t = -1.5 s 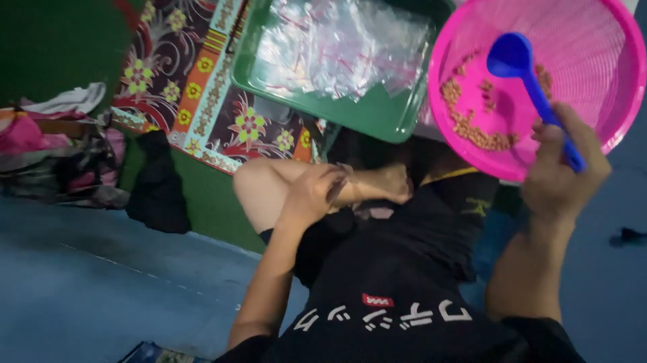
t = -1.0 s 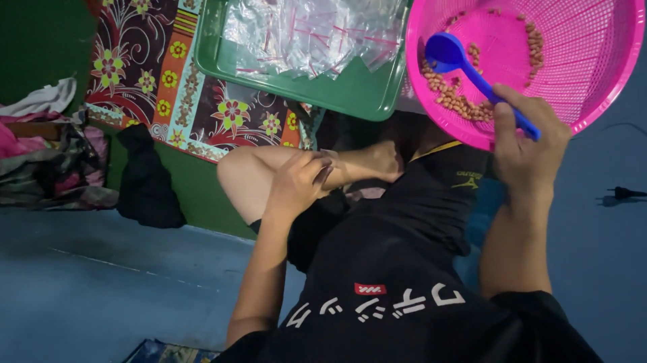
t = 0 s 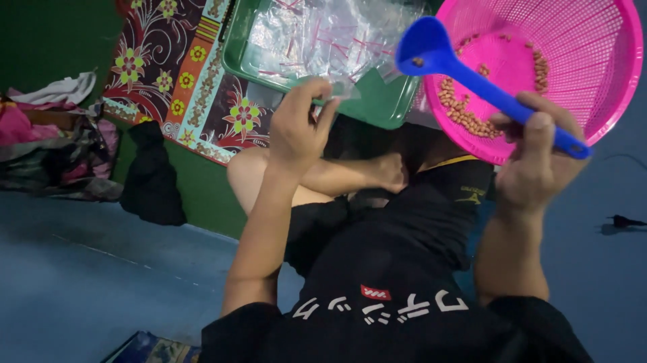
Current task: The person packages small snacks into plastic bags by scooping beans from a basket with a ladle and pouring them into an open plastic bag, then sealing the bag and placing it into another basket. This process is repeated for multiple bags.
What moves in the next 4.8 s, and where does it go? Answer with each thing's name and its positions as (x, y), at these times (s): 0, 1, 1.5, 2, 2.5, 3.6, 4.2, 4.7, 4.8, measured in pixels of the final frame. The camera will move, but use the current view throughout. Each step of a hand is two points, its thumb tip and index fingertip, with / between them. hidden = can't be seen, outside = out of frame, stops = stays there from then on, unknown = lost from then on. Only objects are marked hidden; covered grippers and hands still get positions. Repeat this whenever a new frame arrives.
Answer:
blue plastic ladle: (475, 83) (458, 172) (418, 169) (415, 172) (413, 171) stops
small clear zip bag: (341, 91) (353, 108) (370, 171) (370, 170) (369, 171) (369, 174) (368, 172) stops
left hand: (337, 102)/(327, 87) (357, 116)/(347, 116) (367, 170)/(371, 164) (367, 173)/(368, 166) (366, 171)/(367, 164) (365, 176)/(365, 170) (366, 175)/(364, 166) (362, 171)/(359, 165) (363, 171)/(359, 165)
right hand: (541, 114)/(527, 95) (529, 183)/(466, 167) (385, 168)/(379, 164) (381, 174)/(378, 166) (382, 174)/(376, 167) (378, 175)/(377, 174) stops

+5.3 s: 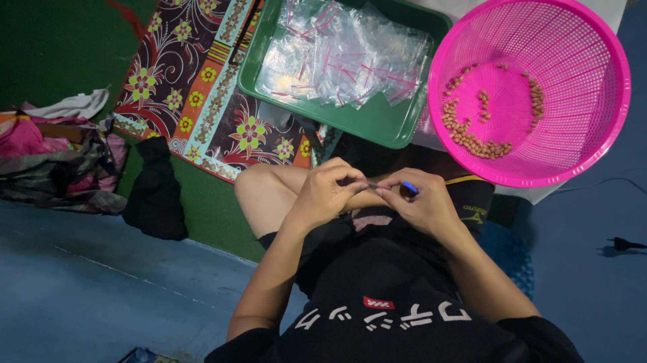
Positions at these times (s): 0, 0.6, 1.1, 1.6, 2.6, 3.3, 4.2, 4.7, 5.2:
blue plastic ladle: (409, 189) (410, 188) (423, 184) (424, 197) stops
small clear zip bag: (370, 186) (370, 185) (373, 181) (380, 178) stops
right hand: (381, 194)/(381, 191) (380, 194)/(380, 189) (387, 188)/(388, 182) (389, 181)/(392, 174) stops

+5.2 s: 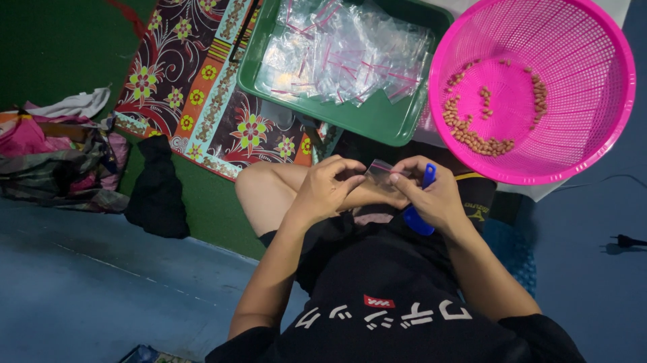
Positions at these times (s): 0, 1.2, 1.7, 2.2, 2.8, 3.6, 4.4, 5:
blue plastic ladle: (424, 197) (433, 204) outside outside (449, 211) (427, 175) (425, 190) (410, 184)
small clear zip bag: (380, 174) (407, 169) hidden hidden hidden hidden hidden hidden
small clear zip bag: hidden hidden hidden hidden hidden (351, 84) (351, 89) (387, 126)
left hand: (364, 180)/(364, 169) (367, 126)/(365, 116) (366, 113)/(374, 87) (340, 92)/(342, 82) (334, 89)/(338, 87) (348, 78)/(341, 79) (328, 69)/(325, 74) (371, 106)/(369, 99)
right hand: (390, 178)/(394, 171) (423, 168)/(422, 161) outside outside (420, 234)/(405, 210) (397, 185)/(390, 173) (393, 161)/(393, 129) (398, 134)/(396, 134)

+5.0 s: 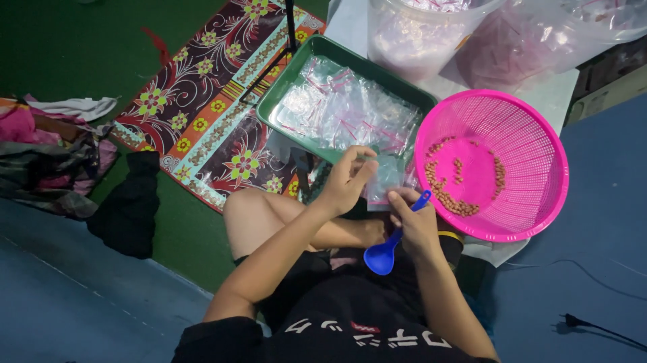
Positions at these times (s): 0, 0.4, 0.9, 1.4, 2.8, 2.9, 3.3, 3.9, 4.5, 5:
blue plastic ladle: (394, 237) (394, 236) (395, 237) (398, 238) (394, 248) (393, 249) (393, 246) (405, 219) (400, 218) (399, 219)
small clear zip bag: (383, 184) (380, 176) (383, 187) (386, 182) (377, 194) (375, 195) (370, 199) (372, 208) (375, 209) (372, 215)
left hand: (375, 163)/(374, 159) (386, 185)/(378, 157) (378, 183)/(377, 170) (374, 163)/(372, 155) (370, 224)/(373, 211) (370, 221)/(372, 212) (369, 218)/(370, 214) (365, 211)/(362, 211) (366, 218)/(367, 213) (365, 217)/(369, 212)
right hand: (390, 193)/(388, 192) (387, 197)/(387, 190) (381, 197)/(387, 202) (387, 196)/(390, 196) (380, 209)/(382, 202) (378, 210)/(383, 201) (374, 215)/(389, 210) (377, 217)/(380, 216) (379, 222)/(381, 220) (377, 219)/(382, 215)

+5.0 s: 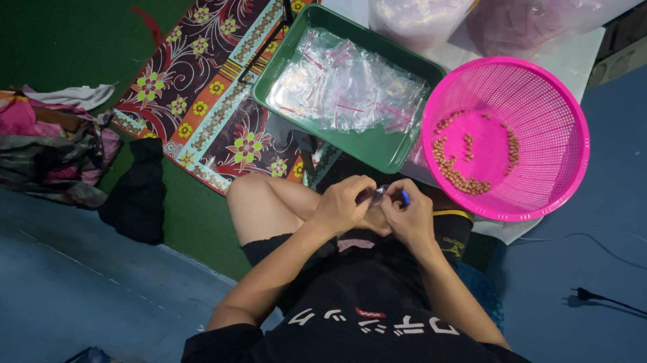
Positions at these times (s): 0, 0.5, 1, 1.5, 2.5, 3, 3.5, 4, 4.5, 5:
blue plastic ladle: (405, 199) (402, 199) (399, 202) (407, 213) (442, 211) (492, 165) (476, 178) (492, 172) (492, 168) (469, 171)
small clear zip bag: (377, 196) (378, 202) (373, 195) (371, 195) (354, 185) (354, 187) stops
left hand: (370, 199)/(374, 193) (371, 216)/(368, 206) (369, 201)/(369, 196) (372, 217)/(363, 201) (349, 194)/(350, 191) (347, 195)/(349, 189) stops
right hand: (383, 199)/(388, 194) (387, 204)/(387, 198) (373, 214)/(384, 193) (374, 200)/(382, 193) (501, 206)/(460, 202) (498, 183)/(503, 174) (509, 188)/(496, 184) (537, 199)/(517, 184) (528, 197)/(515, 183) (489, 186)/(485, 180)

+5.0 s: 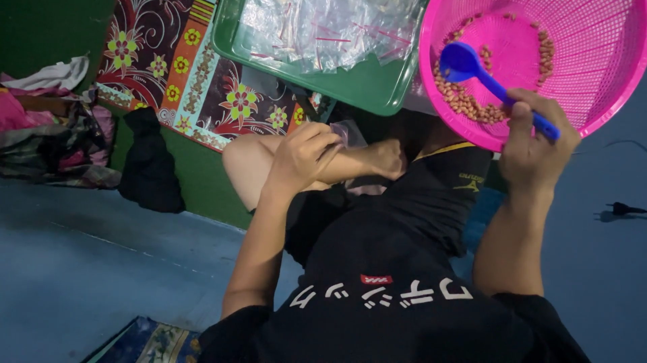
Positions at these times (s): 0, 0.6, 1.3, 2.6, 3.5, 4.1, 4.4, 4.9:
blue plastic ladle: (490, 84) (513, 89) (512, 99) (525, 94) (525, 93) (527, 91) (527, 90) (516, 87)
right hand: (517, 99)/(512, 91) (577, 99)/(548, 93) (585, 99)/(549, 99) (604, 103)/(567, 95) (602, 102)/(565, 96) (603, 104)/(567, 95) (599, 104)/(567, 94) (553, 100)/(537, 93)

